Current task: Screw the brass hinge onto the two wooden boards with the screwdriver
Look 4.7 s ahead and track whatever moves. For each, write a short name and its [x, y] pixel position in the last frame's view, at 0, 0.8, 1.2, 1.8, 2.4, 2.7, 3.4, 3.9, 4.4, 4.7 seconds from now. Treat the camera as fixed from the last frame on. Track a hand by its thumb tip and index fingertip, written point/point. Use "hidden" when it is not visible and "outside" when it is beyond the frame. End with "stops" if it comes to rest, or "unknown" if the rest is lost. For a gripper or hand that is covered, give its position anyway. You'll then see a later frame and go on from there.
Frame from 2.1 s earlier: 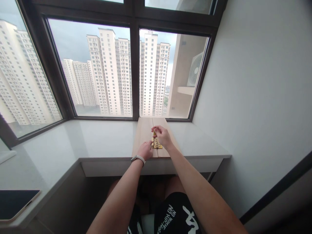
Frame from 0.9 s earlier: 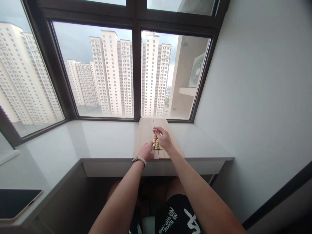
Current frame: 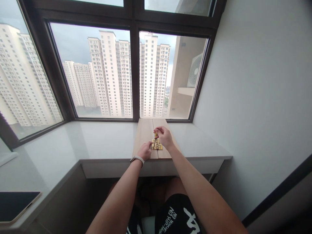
yellow and black screwdriver: [156, 136] [156, 137] [155, 136] [155, 137] [158, 134] [165, 133] [165, 134] [164, 133] [164, 134] [161, 133]
right hand: [156, 129]/[155, 130] [155, 130]/[157, 131] [154, 130]/[153, 130] [154, 130]/[157, 133] [159, 128]/[160, 130] [169, 128]/[169, 131] [167, 130]/[168, 133] [167, 129]/[167, 132] [166, 130]/[167, 133] [163, 129]/[164, 132]

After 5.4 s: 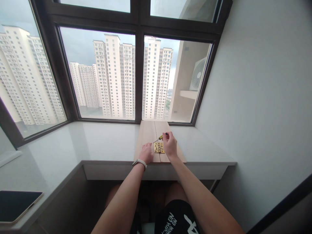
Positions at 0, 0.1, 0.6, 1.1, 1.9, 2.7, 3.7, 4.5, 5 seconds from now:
yellow and black screwdriver: [161, 137] [161, 138] [163, 139] [164, 140] [163, 142] [159, 138] [159, 135] [168, 136] [167, 136]
small screw: hidden hidden hidden hidden [151, 149] [152, 149] [153, 149] [163, 151] [163, 151]
left hand: [151, 152]/[152, 144] [150, 152]/[151, 144] [152, 151]/[155, 149] [152, 150]/[154, 151] [152, 150]/[153, 147] [152, 150]/[153, 146] [152, 150]/[153, 144] [154, 152]/[154, 146] [154, 152]/[154, 146]

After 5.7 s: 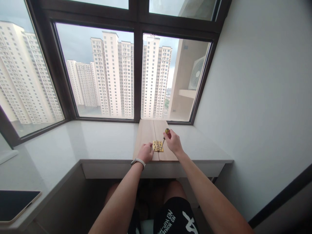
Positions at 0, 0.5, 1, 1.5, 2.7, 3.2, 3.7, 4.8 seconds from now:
right hand: [164, 132]/[165, 135] [163, 132]/[164, 135] [162, 133]/[161, 127] [164, 129]/[162, 126] [164, 127]/[164, 128] [162, 129]/[166, 130] [164, 128]/[166, 131] [163, 128]/[161, 129]

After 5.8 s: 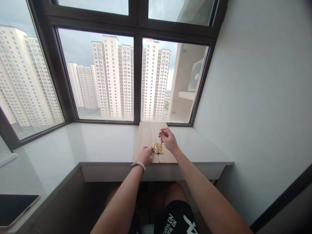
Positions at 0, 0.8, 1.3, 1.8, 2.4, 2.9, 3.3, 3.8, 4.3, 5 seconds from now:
left hand: [153, 153]/[155, 150] [153, 152]/[155, 150] [153, 152]/[155, 150] [153, 153]/[155, 150] [153, 153]/[155, 150] [153, 152]/[155, 150] [153, 152]/[155, 147] [165, 134]/[166, 132] [166, 135]/[170, 132] [165, 136]/[168, 133]
right hand: [160, 132]/[161, 132] [163, 131]/[161, 133] [163, 130]/[160, 133] [162, 131]/[161, 132] [163, 131]/[161, 132] [160, 133]/[162, 133] [161, 133]/[163, 134] [161, 135]/[161, 134] [159, 155]/[164, 148] [159, 156]/[164, 147]

